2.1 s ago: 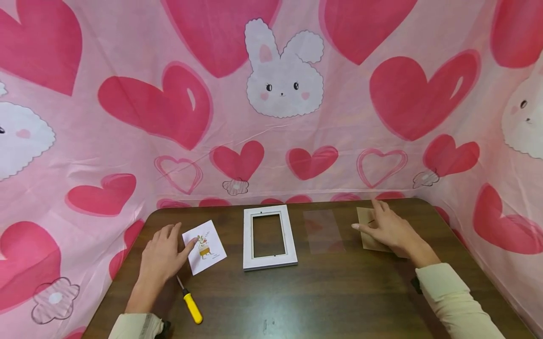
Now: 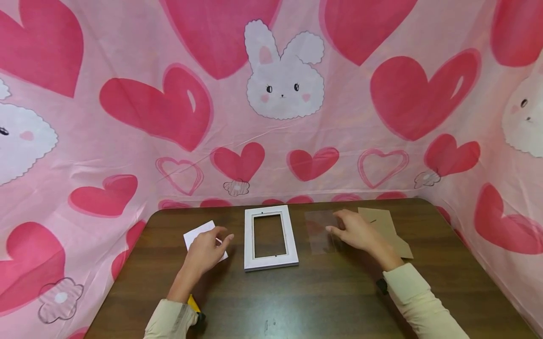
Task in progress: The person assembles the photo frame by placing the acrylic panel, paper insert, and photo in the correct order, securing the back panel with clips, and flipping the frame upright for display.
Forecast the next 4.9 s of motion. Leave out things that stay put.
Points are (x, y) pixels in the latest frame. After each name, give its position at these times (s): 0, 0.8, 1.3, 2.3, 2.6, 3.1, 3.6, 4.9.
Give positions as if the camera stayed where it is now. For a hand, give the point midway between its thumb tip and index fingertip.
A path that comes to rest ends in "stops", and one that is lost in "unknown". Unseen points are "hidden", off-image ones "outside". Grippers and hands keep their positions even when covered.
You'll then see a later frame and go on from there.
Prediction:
left hand: (228, 237) (239, 238) (241, 237) (244, 237) (247, 237) (251, 242) (252, 241) (249, 237)
right hand: (332, 223) (311, 230) (298, 232) (288, 235) stops

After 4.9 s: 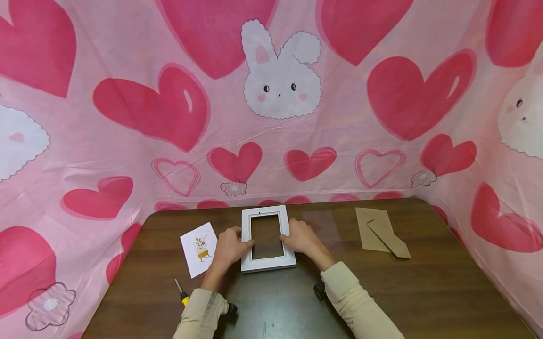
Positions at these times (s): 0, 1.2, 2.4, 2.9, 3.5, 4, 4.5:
white photo frame: (267, 236) (272, 243) (279, 254) (283, 262) (289, 274) (290, 284) (292, 288)
left hand: (247, 238) (251, 243) (260, 257) (263, 265) (268, 278) (268, 288) (270, 293)
right hand: (285, 236) (292, 243) (301, 255) (305, 265) (310, 277) (311, 287) (313, 291)

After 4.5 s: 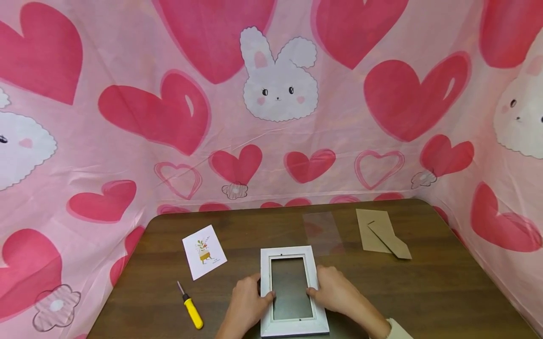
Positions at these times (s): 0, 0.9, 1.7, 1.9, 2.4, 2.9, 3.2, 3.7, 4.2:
left hand: (271, 293) (274, 294) (273, 294) (274, 293) (274, 293) (270, 283) (270, 278) (274, 269) (282, 257)
right hand: (313, 291) (316, 294) (315, 293) (315, 293) (315, 292) (317, 293) (319, 290) (322, 284) (325, 274)

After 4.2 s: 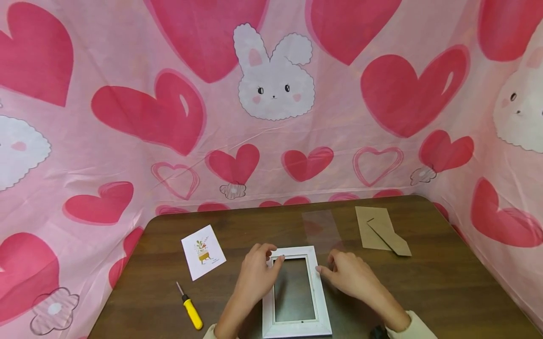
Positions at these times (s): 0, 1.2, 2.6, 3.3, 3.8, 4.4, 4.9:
left hand: (280, 257) (292, 228) (302, 223) (303, 224) (303, 223) (304, 222) (308, 221)
right hand: (324, 273) (333, 235) (338, 222) (338, 219) (340, 218) (336, 221) (338, 211)

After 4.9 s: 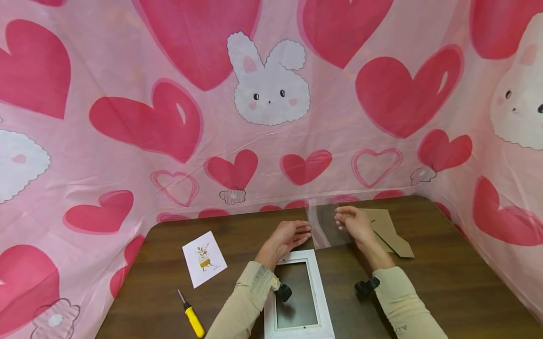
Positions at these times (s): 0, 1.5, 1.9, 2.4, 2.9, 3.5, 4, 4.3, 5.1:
clear acrylic panel: (329, 226) (300, 239) (293, 247) (289, 253) (290, 251) (289, 267) (290, 278) (292, 287) (294, 294)
left hand: (308, 225) (281, 244) (275, 249) (272, 255) (273, 252) (270, 249) (274, 254) (274, 260) (276, 268)
right hand: (338, 213) (315, 220) (306, 227) (302, 232) (303, 228) (301, 242) (303, 253) (303, 257) (303, 263)

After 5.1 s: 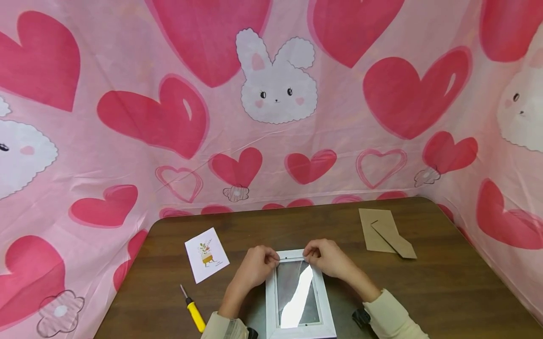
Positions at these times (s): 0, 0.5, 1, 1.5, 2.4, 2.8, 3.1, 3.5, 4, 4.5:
left hand: (278, 266) (278, 267) (277, 268) (277, 269) (271, 261) (258, 253) (247, 248) (233, 242) (209, 238) (198, 243)
right hand: (306, 261) (306, 265) (306, 266) (304, 268) (299, 267) (289, 263) (283, 260) (273, 256) (259, 253) (243, 252)

